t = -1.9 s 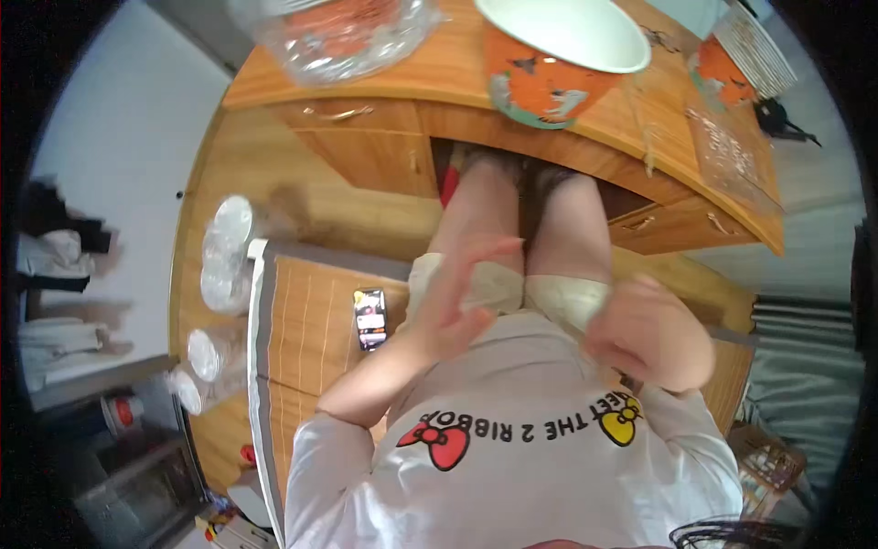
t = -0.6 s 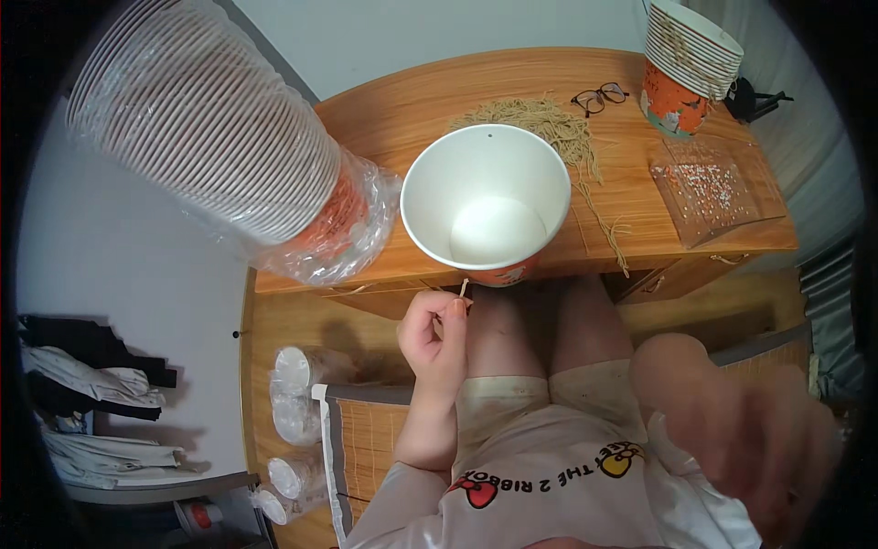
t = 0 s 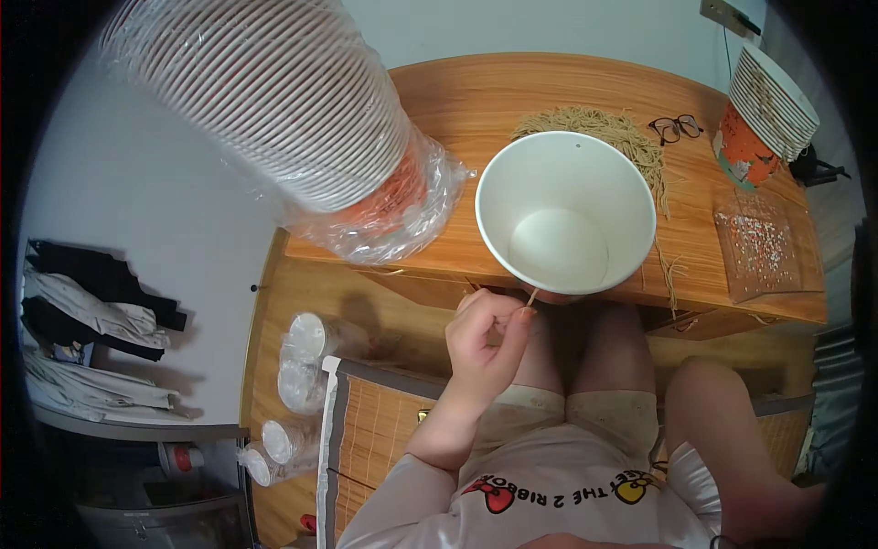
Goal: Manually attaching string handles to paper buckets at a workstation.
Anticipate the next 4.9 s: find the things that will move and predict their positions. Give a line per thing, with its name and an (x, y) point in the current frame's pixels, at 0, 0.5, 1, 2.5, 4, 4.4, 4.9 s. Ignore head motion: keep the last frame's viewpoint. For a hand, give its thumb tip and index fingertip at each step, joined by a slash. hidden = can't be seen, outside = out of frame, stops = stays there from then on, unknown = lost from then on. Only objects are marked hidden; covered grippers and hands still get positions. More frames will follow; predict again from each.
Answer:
tan twine string: (531, 298) (542, 298) (541, 297) (555, 300) (556, 312) (556, 322) (551, 308)
left hand: (527, 309)/(519, 316) (537, 305)/(530, 312) (536, 303)/(526, 315) (541, 313)/(558, 303) (549, 320)/(546, 307) stops

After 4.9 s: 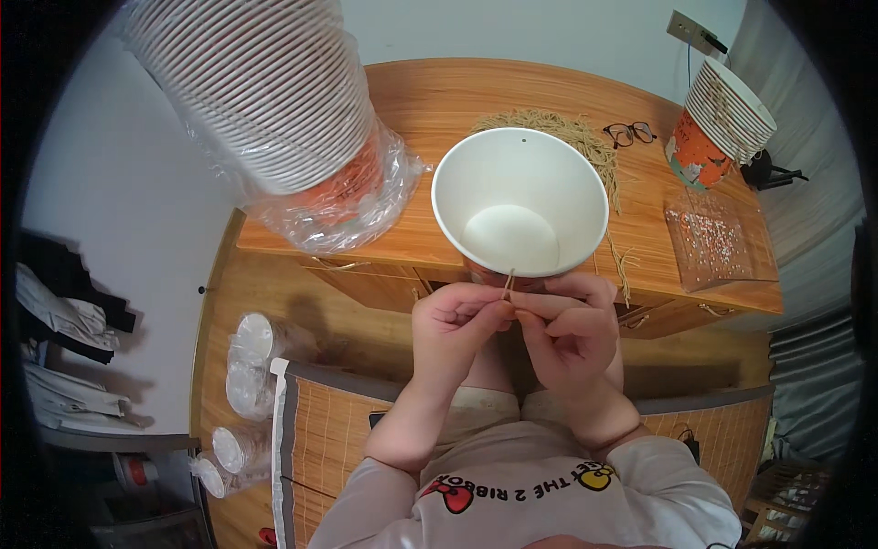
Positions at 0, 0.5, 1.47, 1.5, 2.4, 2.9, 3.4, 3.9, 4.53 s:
right hand: (518, 309)/(547, 328) (510, 297)/(524, 316) (508, 302)/(547, 330) (508, 302)/(548, 330) (509, 309)/(509, 290) (510, 304)/(506, 285) (513, 304)/(509, 286) (524, 293)/(569, 323) (523, 299)/(526, 288)

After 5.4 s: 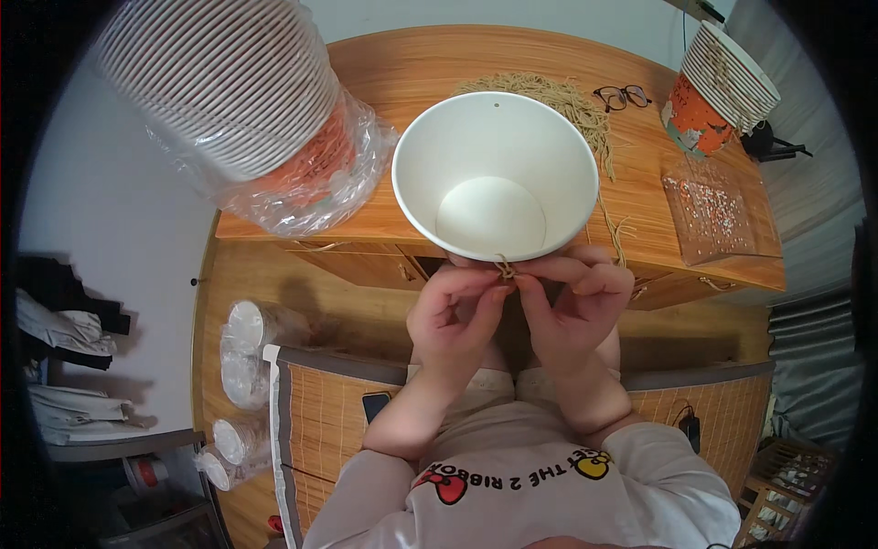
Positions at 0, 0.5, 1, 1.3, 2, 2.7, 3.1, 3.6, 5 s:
orange paper bucket with white interior: (495, 178) (493, 179) (493, 180) (493, 181) (493, 182) (494, 182) (500, 229) (473, 385) (521, 181)
tan twine string: (506, 272) (503, 274) (500, 275) (495, 283) (495, 287) (490, 309) (512, 382) (490, 391) (550, 214)
left hand: (492, 287)/(482, 274) (492, 287)/(484, 271) (493, 276)/(487, 274) (492, 282)/(488, 277) (491, 298)/(494, 289) (466, 282)/(443, 265) (366, 290)/(410, 213) (405, 288)/(447, 279) (505, 309)/(543, 300)
right hand: (509, 277)/(544, 284) (515, 277)/(564, 284) (499, 295)/(543, 303) (495, 299)/(539, 299) (483, 321)/(511, 302) (488, 350)/(522, 362) (544, 454)/(568, 451) (575, 390)/(579, 383) (558, 352)/(555, 340)

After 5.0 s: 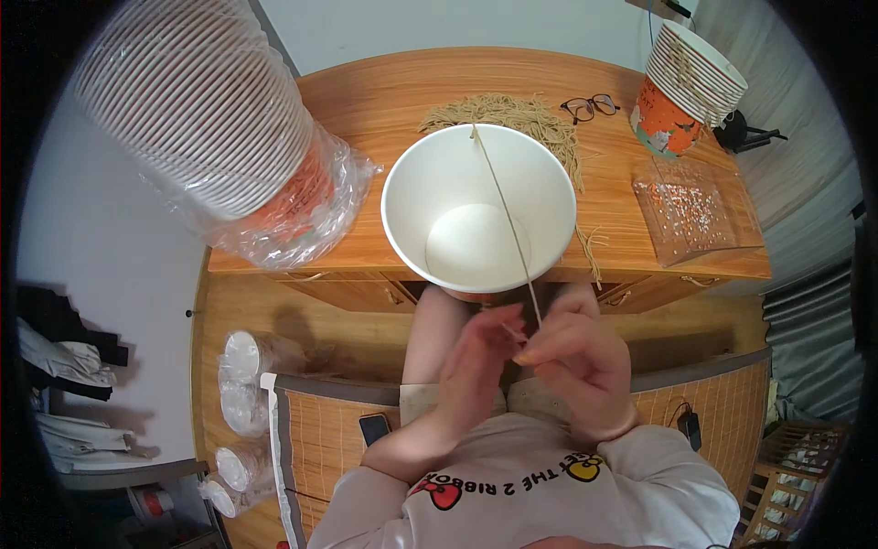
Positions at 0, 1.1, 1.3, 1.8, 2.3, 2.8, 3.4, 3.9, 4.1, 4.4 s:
tan twine string: (514, 233) (548, 229) (547, 228) (550, 234) (552, 236) (549, 235) (527, 203) (549, 231) stops
left hand: (481, 327)/(518, 315) (501, 354)/(516, 355) (499, 348)/(506, 342) (485, 324)/(485, 327) (482, 298)/(475, 308) (484, 291)/(478, 301) (480, 294)/(477, 295) (480, 326)/(485, 325) (487, 336)/(491, 333) (495, 341)/(498, 335)
right hand: (533, 364)/(527, 352) (508, 371)/(512, 338) (505, 353)/(520, 328) (511, 339)/(541, 307) (550, 326)/(552, 309) (543, 321)/(549, 310) (532, 289)/(501, 268) (503, 349)/(497, 322) (511, 343)/(512, 324) (495, 348)/(518, 332)

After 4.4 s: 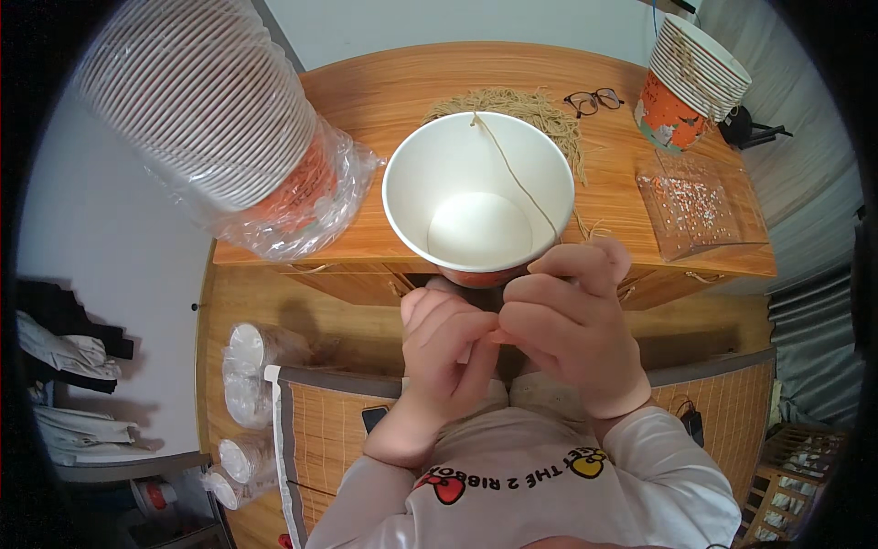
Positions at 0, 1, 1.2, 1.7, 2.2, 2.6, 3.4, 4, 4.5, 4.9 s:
tan twine string: (549, 222) (552, 224) (550, 224) (529, 195) (520, 189) (547, 224) stops
left hand: (494, 332)/(496, 325) (477, 291)/(473, 300) (476, 287)/(472, 296) (486, 282)/(484, 283) (483, 285)/(471, 281) (452, 287)/(476, 280) (474, 293)/(482, 277) (487, 301)/(485, 283) (484, 298)/(478, 281) (478, 298)/(474, 280)
right hand: (493, 338)/(515, 322) (512, 316)/(538, 280) (511, 306)/(534, 278) (526, 273)/(500, 257) (505, 269)/(481, 255) (501, 337)/(478, 326) (503, 312)/(522, 303) (513, 325)/(517, 319) (520, 318)/(528, 309) (507, 318)/(516, 318)

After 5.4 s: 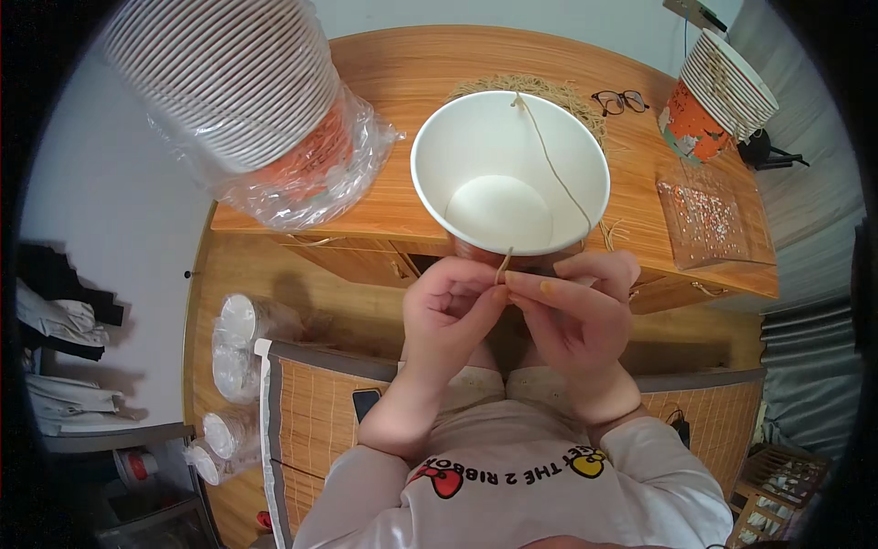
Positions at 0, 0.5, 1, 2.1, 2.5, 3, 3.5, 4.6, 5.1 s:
left hand: (498, 293)/(491, 274) (490, 279)/(484, 266) (490, 273)/(483, 263) (490, 279)/(484, 262) (488, 278)/(484, 267) (490, 283)/(488, 273) (501, 285)/(499, 274) (506, 285)/(508, 275) (496, 280)/(494, 268)
right hand: (523, 297)/(518, 280) (518, 290)/(503, 266) (523, 279)/(527, 262) (513, 280)/(513, 263) (518, 277)/(513, 260) (516, 283)/(503, 258) (525, 289)/(520, 271) (540, 283)/(569, 266) (526, 289)/(567, 264)

